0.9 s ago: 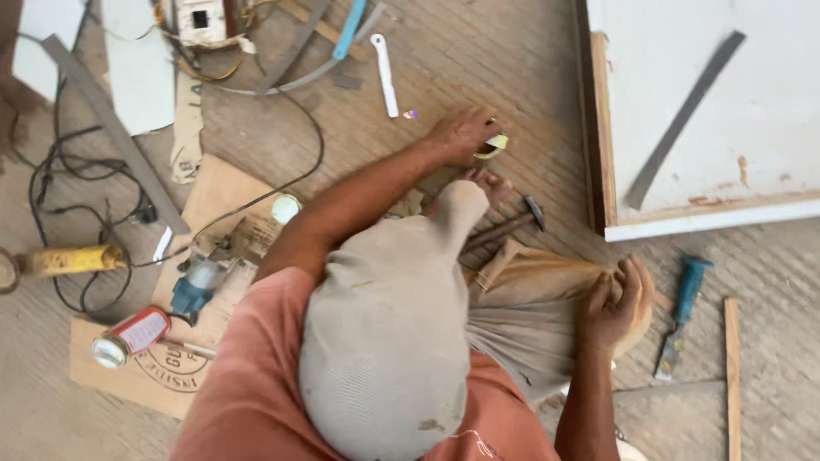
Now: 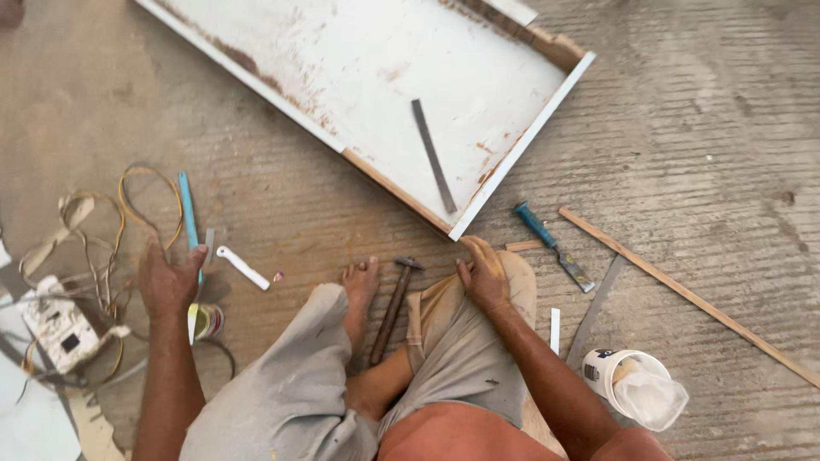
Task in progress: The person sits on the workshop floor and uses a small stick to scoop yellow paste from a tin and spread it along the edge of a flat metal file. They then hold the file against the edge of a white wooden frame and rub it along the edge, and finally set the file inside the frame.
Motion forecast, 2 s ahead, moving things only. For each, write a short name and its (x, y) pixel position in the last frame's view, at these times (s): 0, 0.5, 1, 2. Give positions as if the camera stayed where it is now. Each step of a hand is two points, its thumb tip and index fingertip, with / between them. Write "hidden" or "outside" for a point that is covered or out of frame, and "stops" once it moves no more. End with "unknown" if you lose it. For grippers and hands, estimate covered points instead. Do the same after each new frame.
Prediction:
left hand: (209, 238)/(150, 226) (411, 185)/(413, 89) (436, 330)/(462, 248) (400, 329)/(424, 256)
right hand: (459, 260)/(464, 237) (417, 328)/(434, 300) (402, 370)/(405, 347) (549, 266)/(547, 179)

